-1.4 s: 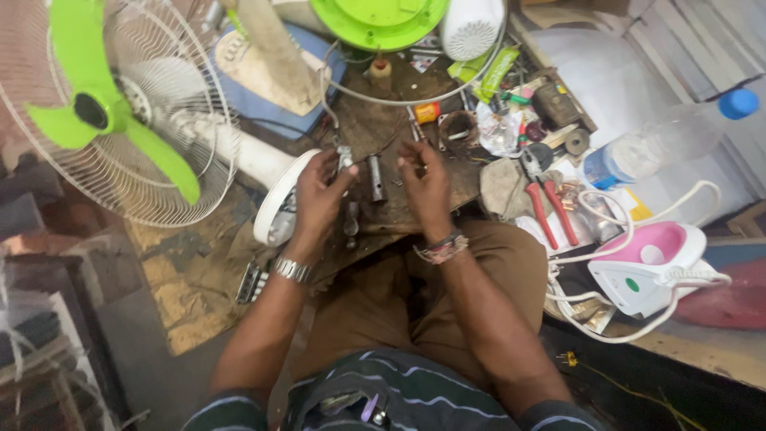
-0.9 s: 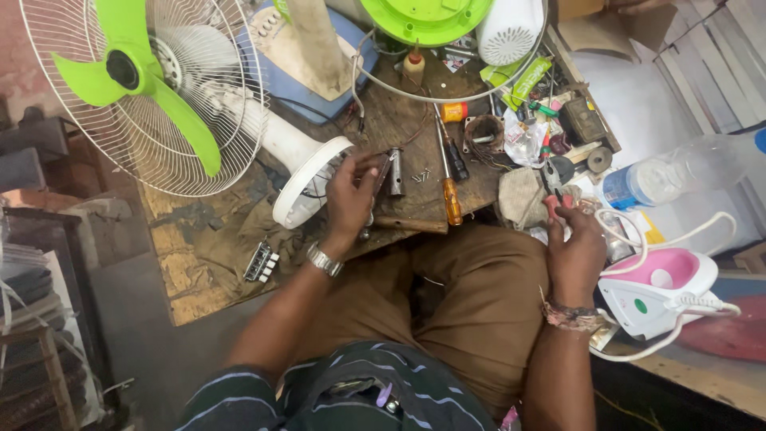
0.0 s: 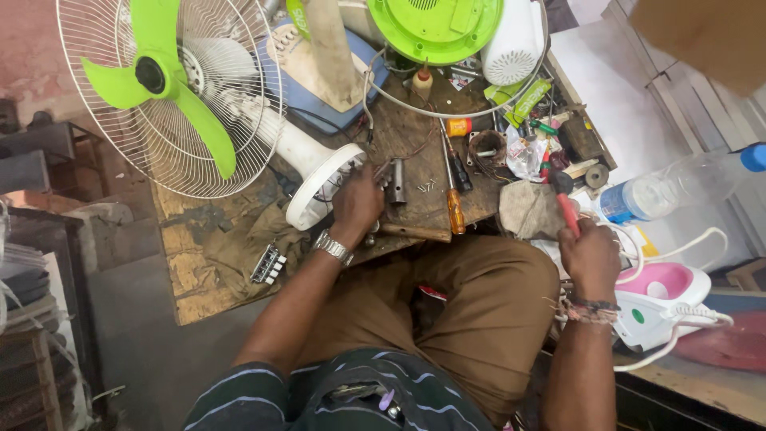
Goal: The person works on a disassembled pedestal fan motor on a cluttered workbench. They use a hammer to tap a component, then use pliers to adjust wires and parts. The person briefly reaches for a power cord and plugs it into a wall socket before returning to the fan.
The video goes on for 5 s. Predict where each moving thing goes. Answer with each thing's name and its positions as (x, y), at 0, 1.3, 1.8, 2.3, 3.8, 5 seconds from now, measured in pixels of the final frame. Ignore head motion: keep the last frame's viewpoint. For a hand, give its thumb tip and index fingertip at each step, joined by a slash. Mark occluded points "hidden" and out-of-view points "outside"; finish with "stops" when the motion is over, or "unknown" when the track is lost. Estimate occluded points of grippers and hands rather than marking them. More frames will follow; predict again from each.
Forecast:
red-handled pliers: (567, 208) (418, 229) (423, 225) (424, 223) (422, 231) (421, 229)
wired push-button fan switch: (382, 174) (385, 184) (391, 194) (386, 191) stops
left hand: (372, 188)/(369, 172) (388, 189)/(383, 167) (390, 185)/(382, 166) (383, 187)/(386, 170) (390, 199)/(387, 182) (391, 201)/(389, 183)
right hand: (564, 228)/(577, 225) (416, 256)/(413, 251) (420, 253)/(422, 239) (421, 255)/(420, 243) (423, 261)/(420, 249) (421, 262)/(415, 242)

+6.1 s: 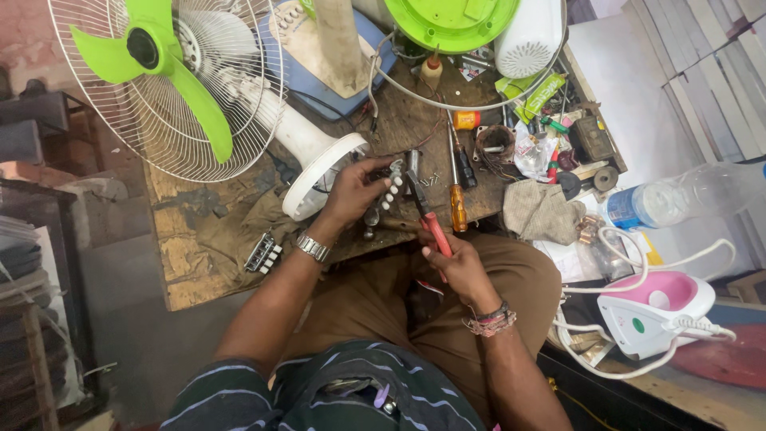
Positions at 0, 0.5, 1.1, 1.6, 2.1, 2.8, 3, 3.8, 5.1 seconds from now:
right hand: (425, 252)/(422, 233) (423, 248)/(421, 227) (421, 249)/(427, 232) (441, 252)/(432, 218) (441, 251)/(429, 223) (442, 243)/(433, 211) (441, 244)/(432, 211) (444, 249)/(435, 220) (427, 246)/(424, 227)

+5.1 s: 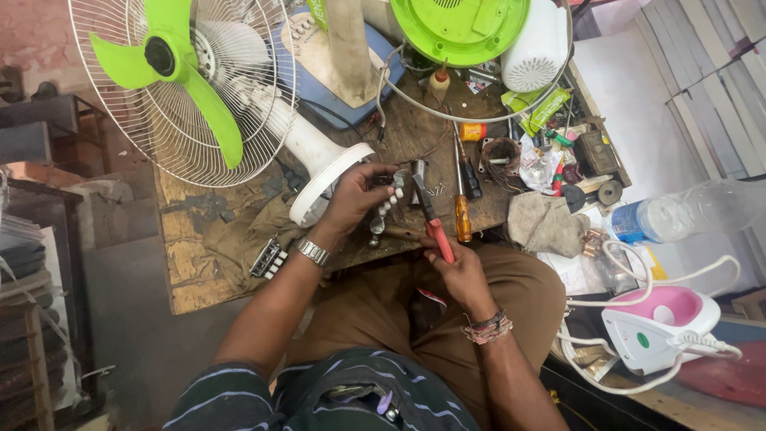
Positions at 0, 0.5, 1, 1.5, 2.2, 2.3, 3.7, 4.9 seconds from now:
red-handled pliers: (433, 223) (428, 225) (429, 220) (416, 226) (571, 247) (571, 232) (580, 255) (580, 255)
wired push-button fan switch: (394, 193) (389, 190) (390, 192) (379, 193) (373, 211) (370, 208) (390, 195) (393, 197)
metal socket tube: (419, 177) (419, 177) (419, 177) (419, 177) (419, 177) (419, 177) (410, 188) (401, 178)
left hand: (393, 191)/(397, 171) (392, 196)/(399, 174) (394, 198)/(400, 176) (379, 196)/(386, 175) (377, 219)/(374, 193) (376, 216)/(373, 194) (385, 203)/(388, 185) (384, 204)/(393, 187)
right hand: (431, 256)/(428, 237) (432, 257)/(431, 232) (443, 258)/(434, 225) (424, 263)/(418, 229) (562, 263)/(584, 243) (542, 242)/(558, 221) (410, 203)/(423, 190) (395, 209)/(411, 198)

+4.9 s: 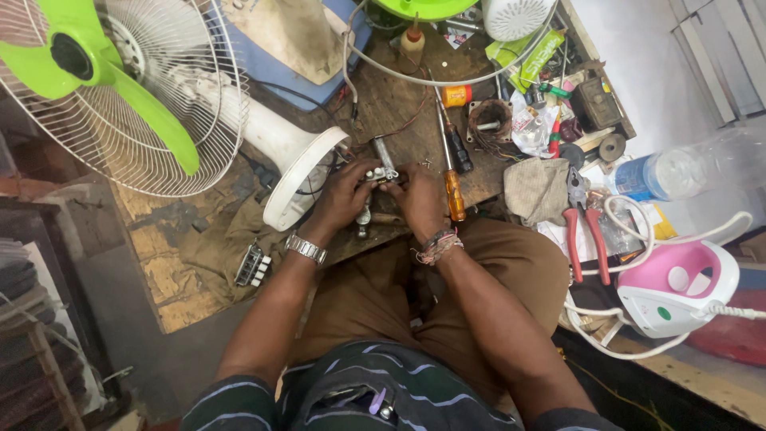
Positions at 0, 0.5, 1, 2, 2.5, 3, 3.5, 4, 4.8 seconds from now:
wired push-button fan switch: (379, 175) (368, 185) (379, 178) (373, 179) (365, 183) (368, 177) (365, 175) (367, 174) (368, 158)
metal socket tube: (384, 156) (390, 162) (390, 157) (377, 166) (371, 178) (375, 179) (373, 180) (373, 189) (383, 163)
left hand: (371, 184)/(377, 164) (361, 194)/(366, 173) (375, 189)/(376, 169) (359, 188)/(371, 170) (351, 195)/(358, 177) (358, 186)/(363, 165) (354, 186)/(361, 165) (356, 183)/(361, 161) (362, 172)/(362, 153)
right hand: (383, 187)/(399, 172) (409, 180)/(409, 153) (404, 154)/(392, 128) (381, 199)/(380, 145) (378, 209)/(375, 140) (387, 212)/(379, 149) (379, 211)/(382, 148) (393, 174)/(404, 174) (385, 177)/(375, 144)

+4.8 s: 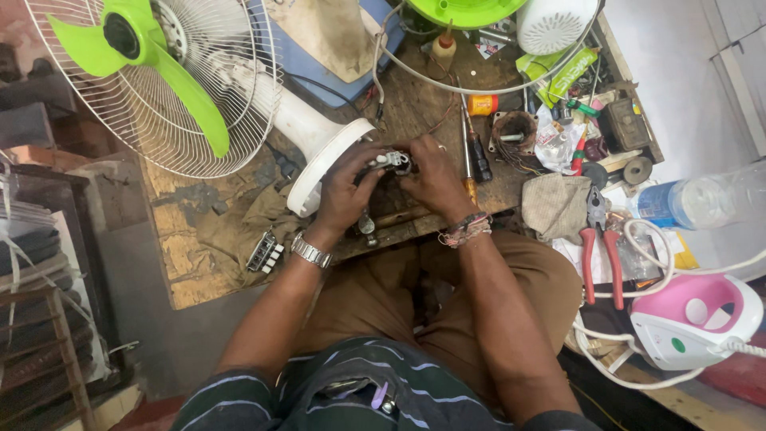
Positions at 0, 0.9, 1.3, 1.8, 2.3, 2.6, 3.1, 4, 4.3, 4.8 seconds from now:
wired push-button fan switch: (388, 159) (385, 161) (382, 160) (379, 158) (380, 184) (378, 184) (367, 176) (380, 178) (376, 176) (369, 177)
metal socket tube: (402, 165) (404, 166) (403, 166) (402, 164) (417, 155) (403, 163) (409, 168) (410, 159) (401, 163) (397, 167)
left hand: (380, 172)/(382, 154) (382, 170)/(384, 152) (381, 167)/(384, 148) (378, 169)/(379, 152) (366, 192)/(376, 174) (366, 194)/(371, 176) (356, 184)/(358, 167) (370, 185)/(373, 169) (366, 184)/(367, 167) (362, 184)/(360, 167)
right hand: (402, 179)/(396, 145) (397, 175)/(398, 145) (396, 176)/(396, 144) (398, 185)/(404, 137) (415, 152)/(434, 127) (427, 169)/(424, 135) (420, 169)/(404, 159) (401, 165)/(424, 146) (400, 168)/(413, 152) (415, 162)/(398, 148)

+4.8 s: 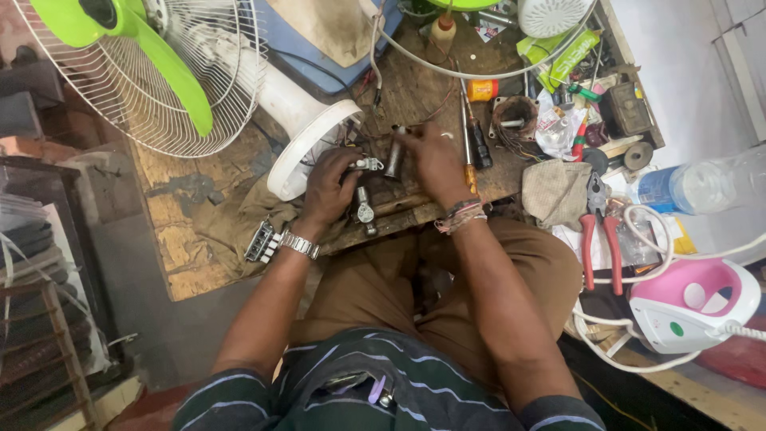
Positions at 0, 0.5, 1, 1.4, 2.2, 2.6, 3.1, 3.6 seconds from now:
wired push-button fan switch: (367, 165) (368, 163) (374, 162) (376, 161) (375, 161) (381, 153) (378, 151) (365, 155)
left hand: (360, 172)/(358, 155) (361, 171)/(360, 155) (367, 171)/(367, 154) (365, 170)/(369, 151) (364, 168)/(368, 149) (368, 158)/(377, 140) (365, 158)/(377, 138) (358, 163)/(363, 144)
right hand: (413, 150)/(397, 136) (415, 151)/(394, 139) (414, 155)/(396, 140) (412, 159)/(395, 140) (391, 177)/(389, 143) (386, 178)/(391, 141) (387, 181)/(390, 141) (428, 155)/(437, 128)

